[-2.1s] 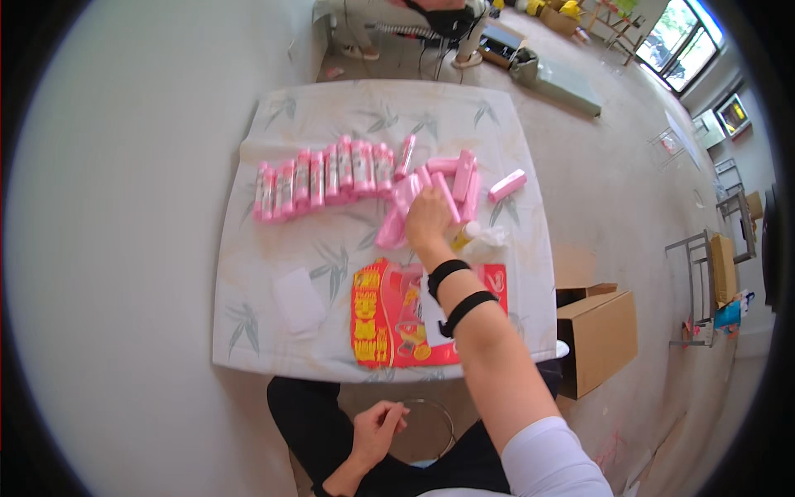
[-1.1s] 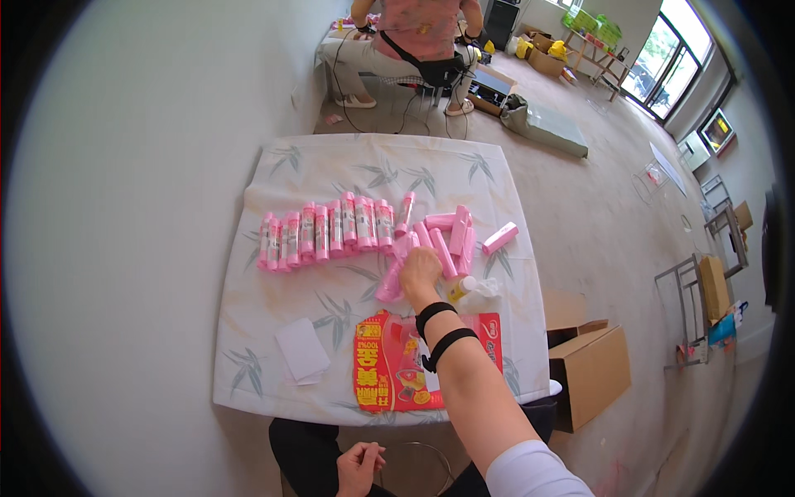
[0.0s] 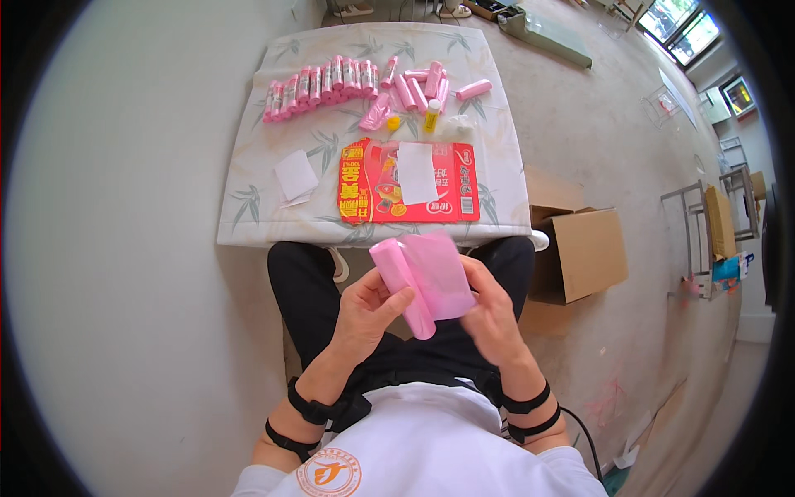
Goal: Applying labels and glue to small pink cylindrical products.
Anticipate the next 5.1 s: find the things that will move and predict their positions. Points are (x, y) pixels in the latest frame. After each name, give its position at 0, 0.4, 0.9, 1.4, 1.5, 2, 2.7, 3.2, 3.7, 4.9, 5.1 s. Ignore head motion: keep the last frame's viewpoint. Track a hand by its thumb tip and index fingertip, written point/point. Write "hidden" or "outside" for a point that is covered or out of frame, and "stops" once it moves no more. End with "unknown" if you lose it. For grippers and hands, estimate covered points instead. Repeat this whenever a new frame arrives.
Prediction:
pink plastic bag roll: (404, 288) (404, 298) (467, 279) (465, 263) (453, 258) (407, 242) (490, 255) (475, 293) (440, 264) (407, 286) (400, 300)
left hand: (415, 294)/(416, 269) (396, 287)/(408, 279) (457, 269)/(459, 254) (455, 267)/(451, 248) (443, 261)/(438, 242) (410, 225)/(413, 210) (515, 271)/(520, 260) (479, 263)/(481, 259) (418, 246)/(428, 245) (389, 277)/(395, 279) (391, 292)/(393, 295)
right hand: (449, 293)/(449, 266) (427, 298)/(437, 299) (501, 288)/(509, 291) (496, 286)/(505, 283) (490, 287)/(501, 283) (437, 279)/(466, 244) (518, 275)/(513, 266) (511, 275)/(502, 265) (469, 247)/(458, 242) (441, 274)/(433, 265) (440, 272)/(434, 271)

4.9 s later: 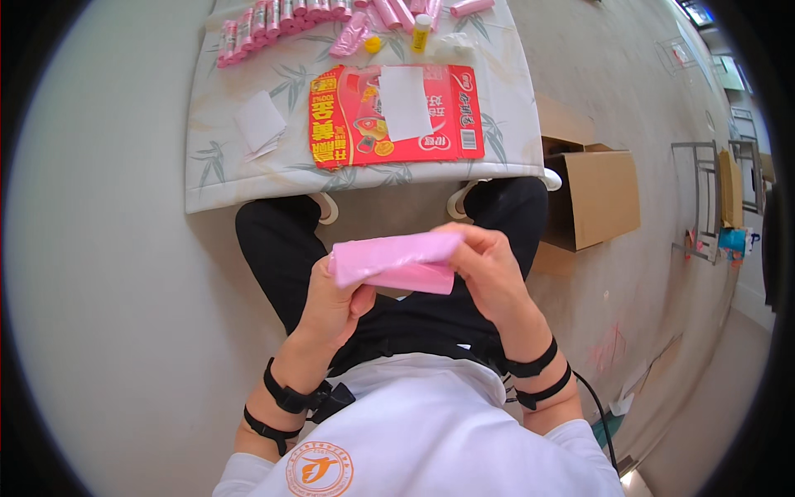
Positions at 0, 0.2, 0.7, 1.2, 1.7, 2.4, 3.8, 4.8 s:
pink plastic bag roll: (394, 267) (385, 285) (394, 303) (398, 270) (406, 272) (392, 272) (406, 266) (390, 205)
left hand: (369, 256)/(378, 257) (373, 274)/(377, 275) (383, 298)/(382, 291) (386, 265)/(387, 262) (397, 281)/(395, 264) (370, 265)/(375, 259) (397, 275)/(380, 255) (386, 217)/(377, 185)
right hand: (438, 252)/(428, 237) (437, 249)/(429, 244) (434, 279)/(446, 277) (441, 274)/(421, 256) (443, 261)/(434, 253) (476, 257)/(442, 254) (435, 266)/(438, 261) (417, 187)/(415, 191)

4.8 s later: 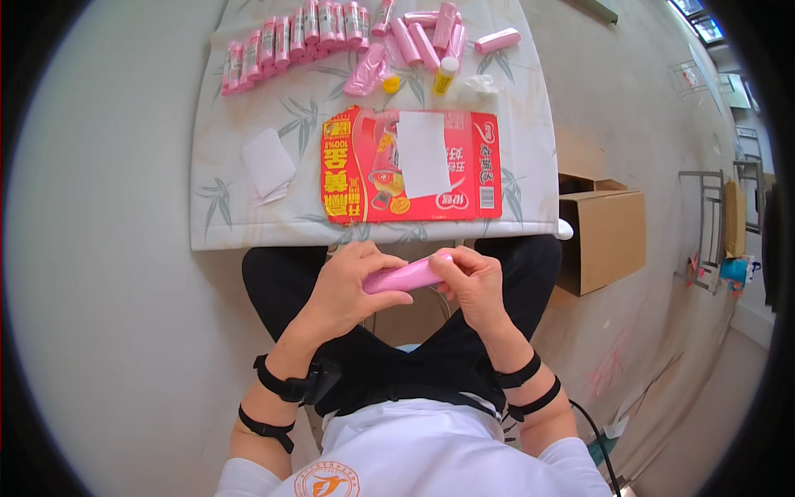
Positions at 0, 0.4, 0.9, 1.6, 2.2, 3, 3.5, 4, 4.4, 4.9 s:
pink plastic bag roll: (406, 276) (398, 224) (420, 236) (416, 234) (422, 219) (429, 217) stops
yellow glue stick: (445, 76) (445, 76) (446, 76) (462, 172) (423, 149) (391, 143) (422, 139) (413, 146) (409, 138) (435, 131)
left hand: (402, 291)/(394, 255) (395, 238)/(388, 213) (413, 247)/(413, 225) (408, 237)/(408, 217) (409, 221)/(410, 204) (415, 214)/(417, 203) stops
right hand: (435, 259)/(432, 259) (416, 212)/(416, 210) (439, 95)/(467, 72) (451, 183)/(459, 164) (429, 161)/(431, 145) (404, 152)/(403, 137) (430, 149)/(431, 133) (424, 157)/(422, 140) (424, 148)/(422, 132) (447, 141)/(447, 123)

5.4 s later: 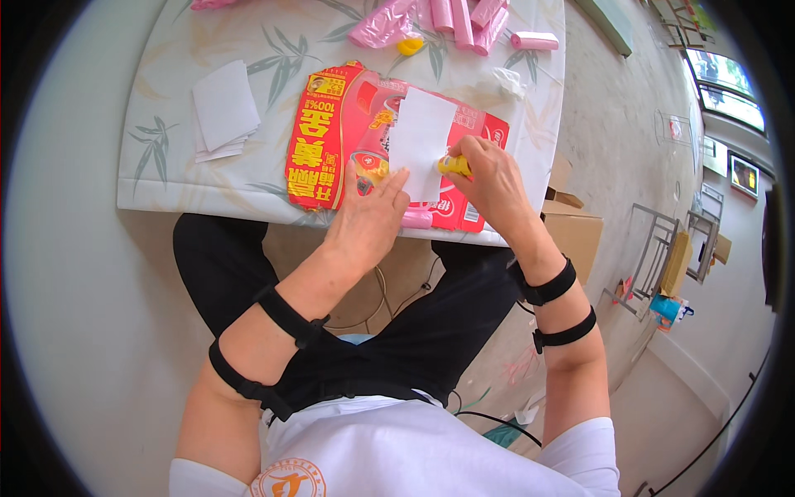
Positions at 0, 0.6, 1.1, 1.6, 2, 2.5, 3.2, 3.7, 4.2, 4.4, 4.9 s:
yellow glue stick: (455, 165) (443, 153) (419, 129) (410, 129) (435, 131) (563, 138) (469, 157) (450, 137) (500, 105) (460, 68) (446, 58)
left hand: (391, 212)/(396, 200) (387, 219)/(395, 196) (392, 211)/(399, 195) (393, 209)/(399, 196) (393, 212)/(399, 197) (389, 218)/(394, 192) (386, 219)/(392, 189) (388, 216)/(397, 187) (385, 217)/(391, 182) (384, 220)/(391, 186) (382, 216)/(390, 190)
right hand: (453, 173)/(462, 157) (442, 163)/(452, 144) (416, 139)/(424, 122) (406, 139)/(410, 122) (431, 133)/(440, 116) (565, 156)/(550, 135) (466, 166)/(479, 149) (450, 142)/(457, 127) (470, 110)/(474, 97) (436, 82)/(451, 65) (458, 88)/(486, 65)

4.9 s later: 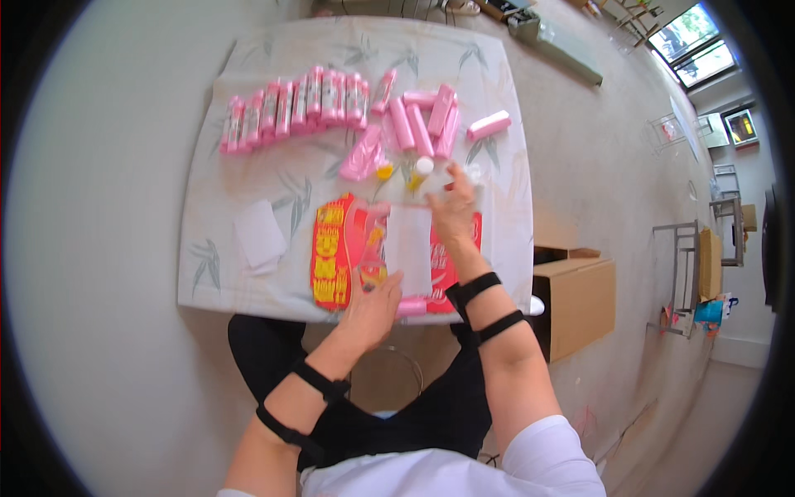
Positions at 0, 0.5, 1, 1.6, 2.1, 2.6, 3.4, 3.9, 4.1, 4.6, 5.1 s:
pink plastic bag roll: (406, 307) (404, 308) (402, 323) (433, 303) (425, 294) (410, 288) (410, 284) (406, 284) (411, 285) stops
left hand: (391, 310)/(395, 289) (392, 314)/(394, 289) (392, 325)/(395, 304) (390, 295)/(396, 284) (397, 303)/(386, 263) (395, 293)/(394, 266) (390, 289)/(391, 274) (388, 287)/(389, 274) (389, 291)/(395, 278) (391, 286)/(399, 281) (397, 278)/(395, 278)
right hand: (431, 195)/(448, 170) (416, 324)/(420, 287) (412, 331)/(416, 319) (453, 320)/(462, 307) (447, 306)/(454, 293) (432, 294)/(436, 281) unknown

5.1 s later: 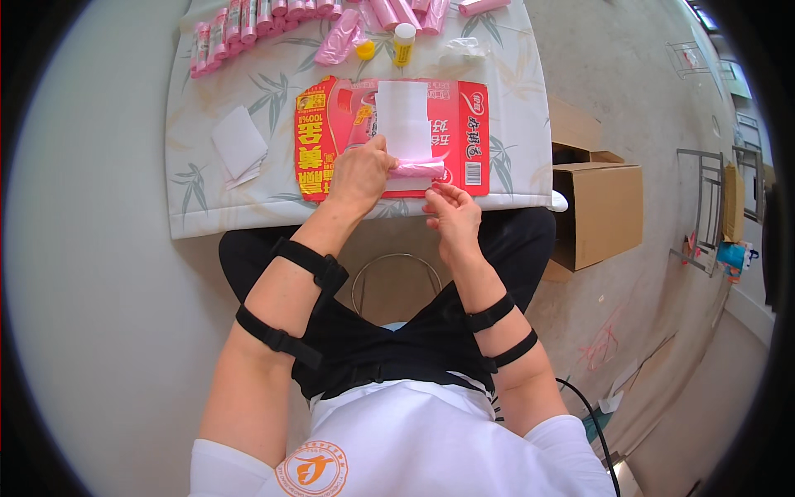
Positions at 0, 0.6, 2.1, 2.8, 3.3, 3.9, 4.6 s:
pink plastic bag roll: (410, 168) (411, 174) (405, 164) (400, 161) (399, 154) (399, 145) (327, 303)
white paper label: (406, 147) (409, 156) (404, 145) (404, 139) (402, 137) (397, 133) (325, 276)
left hand: (391, 164)/(390, 165) (397, 171)/(387, 171) (391, 165)/(390, 163) (390, 157)/(387, 152) (377, 153)/(370, 150) (394, 186)/(393, 169) (300, 297)/(304, 251)
right hand: (428, 190)/(438, 186) (437, 193)/(433, 190) (416, 170)/(412, 152) (418, 176)/(415, 158) (411, 170)/(409, 147) (416, 160)/(414, 140) (363, 326)/(363, 307)

